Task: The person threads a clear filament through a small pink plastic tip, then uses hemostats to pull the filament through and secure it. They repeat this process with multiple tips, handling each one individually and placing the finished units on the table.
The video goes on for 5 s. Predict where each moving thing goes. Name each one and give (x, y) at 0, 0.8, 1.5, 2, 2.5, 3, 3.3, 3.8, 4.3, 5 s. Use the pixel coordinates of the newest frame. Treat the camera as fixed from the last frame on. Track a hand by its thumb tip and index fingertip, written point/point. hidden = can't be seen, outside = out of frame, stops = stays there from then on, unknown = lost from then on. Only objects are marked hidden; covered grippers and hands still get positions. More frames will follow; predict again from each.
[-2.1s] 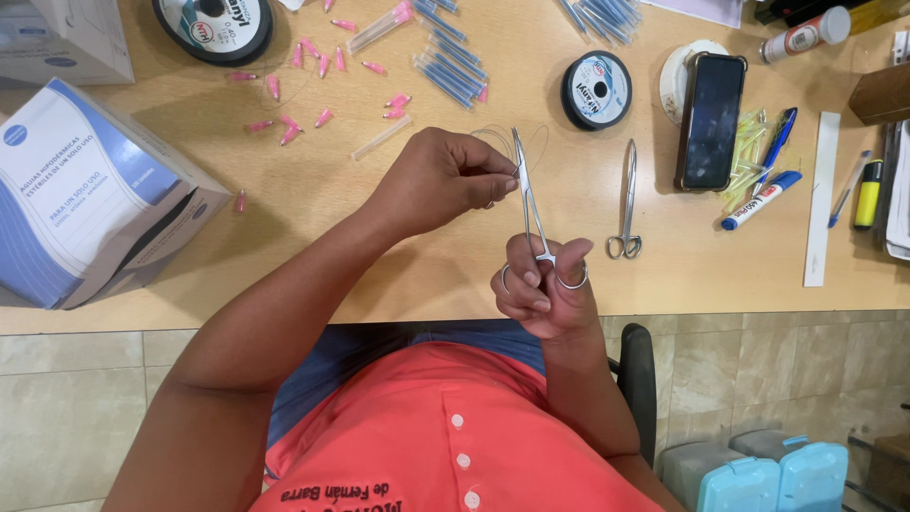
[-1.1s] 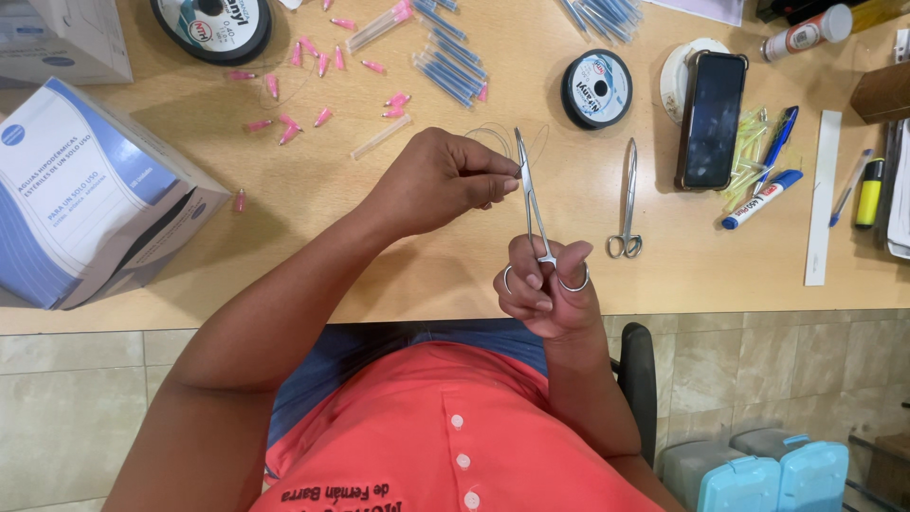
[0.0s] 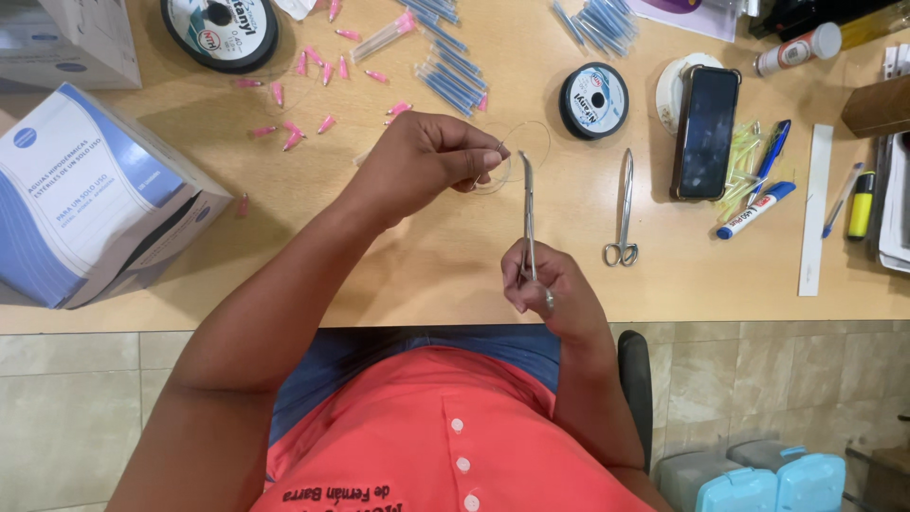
steel hemostat forceps: (529, 230) (520, 231) (511, 227) (510, 233) (513, 242) (513, 245) (513, 243) (511, 277) (553, 196) (551, 202)
thin filament with needle: (500, 159) (505, 161) (500, 163) (497, 172) (499, 186) (498, 187) (498, 186) (483, 160) (475, 136) (477, 140)
left hand: (494, 160)/(502, 151) (495, 171)/(501, 163) (491, 182)/(501, 175) (484, 190)/(494, 185) (489, 200)/(496, 197) (489, 204)/(497, 199) (491, 202)/(502, 197) (470, 139)/(482, 128) (463, 118)/(470, 103) (466, 131)/(470, 125)
right hand: (515, 287)/(505, 280) (496, 287)/(506, 278) (484, 281)/(497, 283) (485, 281)/(504, 284) (489, 297)/(508, 293) (487, 298)/(504, 293) (484, 288)/(505, 292) (516, 345)/(522, 271) (528, 251)/(584, 200) (482, 107)/(485, 105)

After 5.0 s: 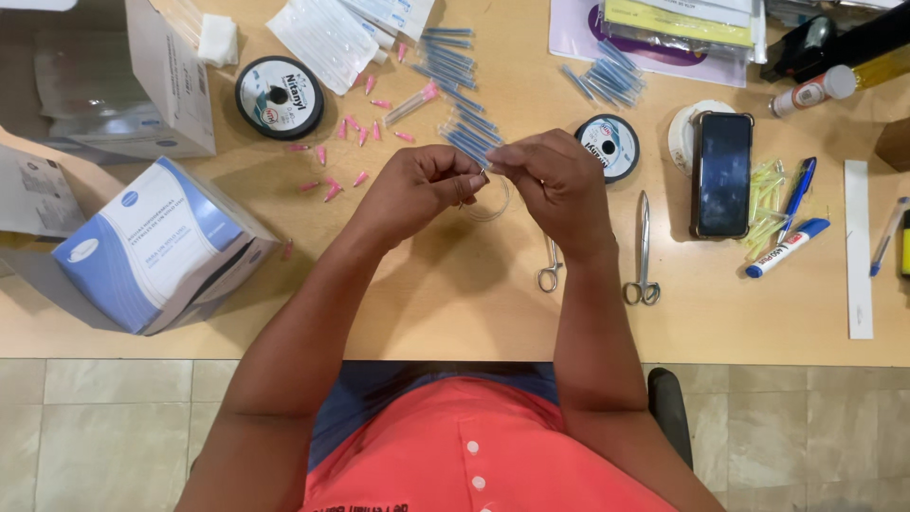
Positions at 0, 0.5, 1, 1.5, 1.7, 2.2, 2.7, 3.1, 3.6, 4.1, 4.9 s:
thin filament with needle: (488, 189) (487, 193) (463, 194) (503, 182) (469, 152) (491, 163) (505, 185) (475, 155) (454, 141) (458, 144) (481, 155)
left hand: (478, 182)/(482, 177) (484, 190)/(486, 188) (458, 145)/(463, 118) (487, 205)/(504, 175) (462, 157)/(467, 115) (481, 185)/(497, 147) (493, 213)/(513, 188) (469, 164)/(485, 152) (454, 148)/(463, 126) (463, 167)/(475, 128) (478, 178)/(489, 149)
right hand: (489, 161)/(492, 160) (496, 148)/(495, 153) (461, 178)/(464, 175) (509, 147)/(503, 148) (478, 167)/(476, 171) (511, 156)/(494, 154) (513, 149)/(502, 147) (488, 174)/(480, 177) (472, 185)/(466, 179) (478, 173)/(477, 172) (539, 141)/(531, 138)

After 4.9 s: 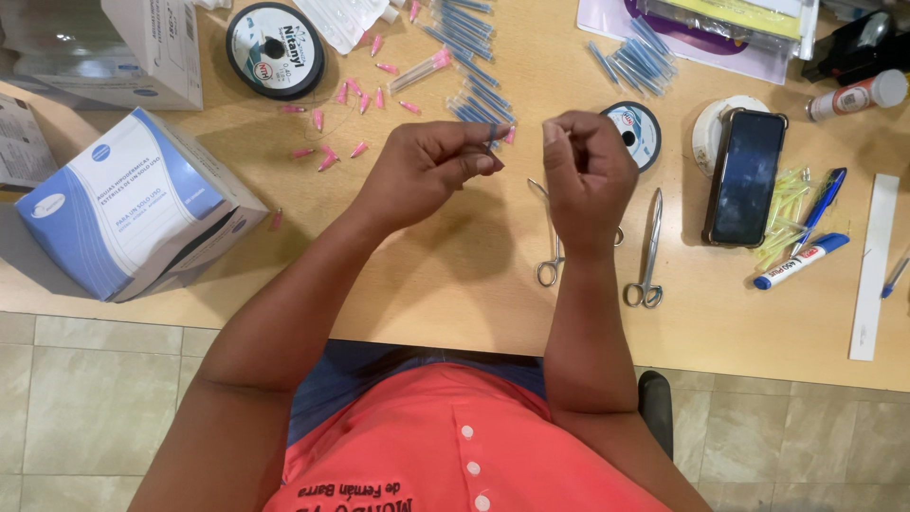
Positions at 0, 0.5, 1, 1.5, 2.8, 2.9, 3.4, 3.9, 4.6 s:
thin filament with needle: (493, 135) (499, 167) (487, 193) (498, 150) (448, 168) (440, 183) (432, 199) (475, 168) (457, 186)
clear plastic needle cap tube: hidden hidden hidden hidden hidden hidden (416, 172) (422, 176) (432, 182)
left hand: (488, 160)/(503, 129) (489, 187)/(493, 152) (491, 208)/(497, 158) (493, 162)/(495, 140) (446, 170)/(442, 161) (430, 187)/(429, 176) (424, 199)/(418, 199) (414, 175)/(414, 154) (411, 186)/(433, 178)
right hand: (559, 126)/(550, 122) (499, 174)/(513, 108) (491, 194)/(487, 150) (513, 136)/(508, 142) (448, 175)/(446, 163) (442, 185)/(441, 178) (439, 207)/(437, 201) (481, 172)/(478, 163) (471, 188)/(467, 182)

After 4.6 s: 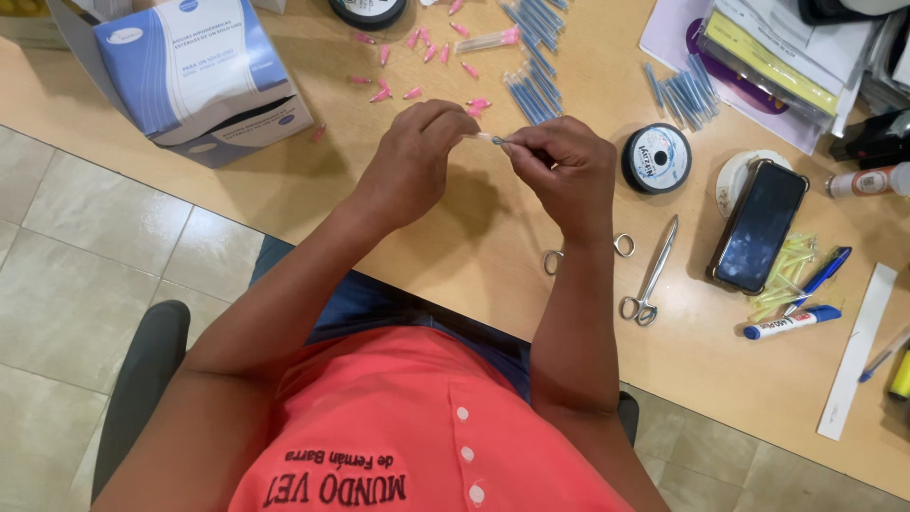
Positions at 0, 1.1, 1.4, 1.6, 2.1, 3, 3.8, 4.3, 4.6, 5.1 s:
thin filament with needle: (500, 141) (491, 146) (491, 145) (494, 145) (529, 134) (553, 146) (544, 151) stops
clear plastic needle cap tube: (475, 137) (477, 146) (480, 145) (484, 146) (517, 136) (539, 147) (533, 151) stops
left hand: (456, 134)/(478, 131) (479, 145)/(483, 145) (476, 144)/(483, 143) (480, 143)/(484, 145) (486, 143)/(508, 140) (535, 147)/(537, 152) (530, 156)/(532, 150) stops
right hand: (512, 147)/(511, 138) (501, 140)/(500, 138) (496, 138)/(497, 137) (496, 140)/(500, 137) (503, 161)/(544, 90) (541, 159)/(560, 116) (537, 161)/(550, 132) (533, 164)/(543, 135) (535, 160)/(547, 129) (538, 151)/(547, 137)

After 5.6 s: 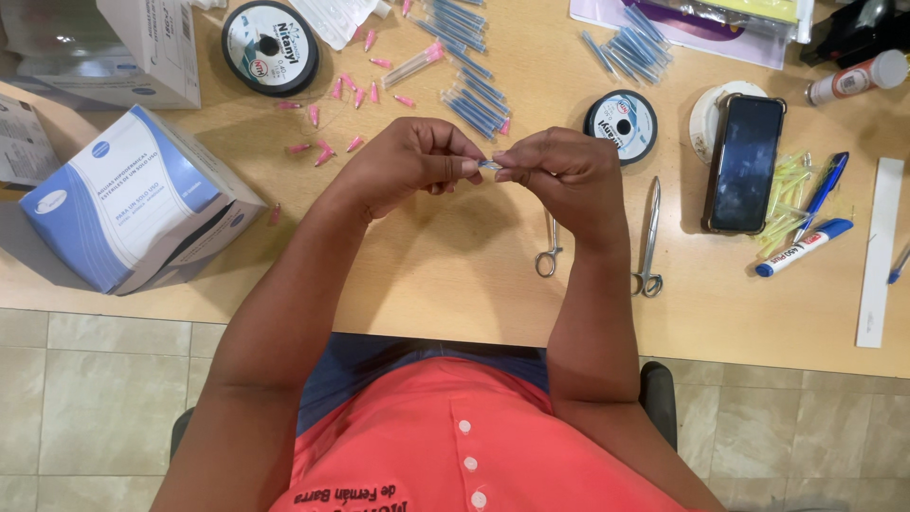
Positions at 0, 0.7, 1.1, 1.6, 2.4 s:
thin filament with needle: (489, 165) (489, 155) (485, 159) (484, 160) (469, 130)
clear plastic needle cap tube: (481, 166) (482, 156) (479, 161) (480, 162) (465, 131)
left hand: (476, 170)/(479, 159) (480, 161)/(485, 154) (478, 169)/(480, 162) (480, 164)/(490, 156) (471, 146)/(477, 118)
right hand: (494, 168)/(500, 161) (487, 162)/(496, 140) (486, 159)/(493, 149) (483, 157)/(488, 153) (471, 138)/(476, 124)

